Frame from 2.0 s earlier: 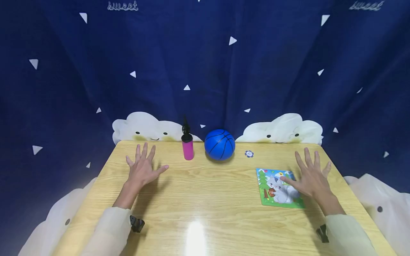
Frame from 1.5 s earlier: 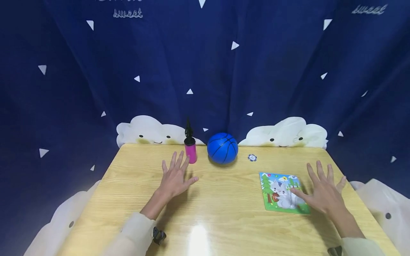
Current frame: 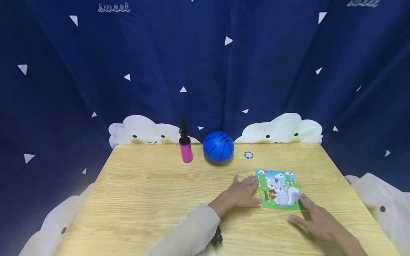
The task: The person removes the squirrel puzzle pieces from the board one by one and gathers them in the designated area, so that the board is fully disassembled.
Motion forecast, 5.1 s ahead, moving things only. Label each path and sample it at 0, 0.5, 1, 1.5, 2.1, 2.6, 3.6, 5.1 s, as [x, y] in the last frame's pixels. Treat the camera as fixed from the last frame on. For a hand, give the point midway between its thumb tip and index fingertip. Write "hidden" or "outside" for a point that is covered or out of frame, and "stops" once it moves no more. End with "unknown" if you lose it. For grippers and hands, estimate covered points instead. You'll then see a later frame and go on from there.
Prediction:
squirrel puzzle board: [279, 189] [278, 189] [266, 191] [246, 192] [221, 195] [205, 195] stops
puzzle piece with small trees: [288, 178] [288, 178] [288, 178] [288, 178] [288, 178] [288, 178] [288, 178] [212, 183]
left hand: [262, 190] [264, 200] [252, 203] [233, 204] [206, 206] [190, 206] [203, 202] [211, 203]
right hand: [297, 205] [294, 209] [281, 211] [262, 213] [237, 220] [220, 221] [223, 205] [216, 185]

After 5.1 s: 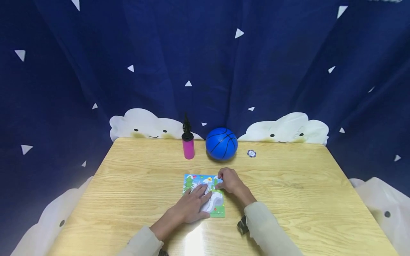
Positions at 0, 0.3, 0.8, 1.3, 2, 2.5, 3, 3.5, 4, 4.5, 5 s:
puzzle piece with small trees: [216, 183] [214, 182] [216, 182] [234, 179] [269, 182] [272, 184] stops
right hand: [218, 183] [219, 182] [220, 178] [240, 174] [273, 177] [277, 182] [271, 179] [241, 174] [217, 177] [210, 180] [208, 180]

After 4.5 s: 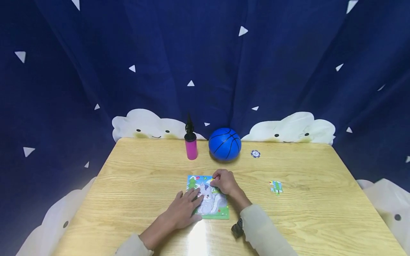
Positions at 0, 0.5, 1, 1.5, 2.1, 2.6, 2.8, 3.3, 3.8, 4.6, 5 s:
blue sky puzzle piece: [207, 182] [206, 182] [205, 182] [213, 182] [246, 183] [260, 185] stops
right hand: [213, 181] [212, 181] [213, 179] [220, 178] [252, 179] [265, 182] [265, 183] [265, 180] [249, 176] [205, 180] [200, 183]

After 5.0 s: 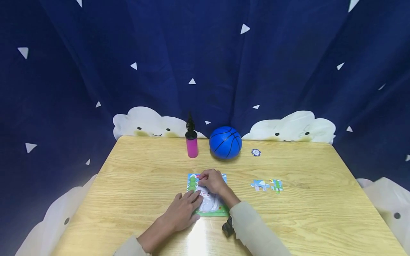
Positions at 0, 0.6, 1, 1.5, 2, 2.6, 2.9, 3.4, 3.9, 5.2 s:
green treetop puzzle piece: [195, 181] [195, 182] [197, 181] [218, 180] [239, 182] [243, 185] stops
left hand: [203, 206] [203, 205] [202, 205] [203, 205] [203, 205] [203, 205] [203, 205] [205, 206] [214, 211] [216, 214]
right hand: [201, 181] [202, 177] [207, 176] [225, 175] [246, 176] [248, 178] [248, 179] [243, 179] [230, 186] [223, 188]

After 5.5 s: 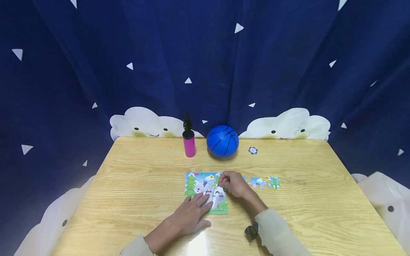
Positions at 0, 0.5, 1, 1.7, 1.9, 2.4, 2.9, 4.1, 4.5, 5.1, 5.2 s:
squirrel tail puzzle piece: [217, 191] [228, 188] [250, 192] [277, 202] stops
left hand: [214, 211] [214, 212] [214, 212] [214, 211] [214, 212] [214, 211] [215, 210] [204, 211] stops
right hand: [222, 184] [234, 181] [256, 186] [282, 195] [284, 196] [284, 195] [273, 189] [212, 182] [209, 185] stops

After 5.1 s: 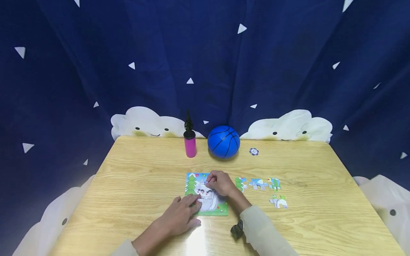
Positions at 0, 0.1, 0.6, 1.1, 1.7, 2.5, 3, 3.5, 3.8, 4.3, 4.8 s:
squirrel face puzzle piece: [206, 193] [206, 192] [221, 194] [247, 197] [264, 202] stops
right hand: [209, 183] [209, 183] [224, 184] [249, 187] [264, 190] [264, 189] [241, 181] [213, 184] [203, 187] stops

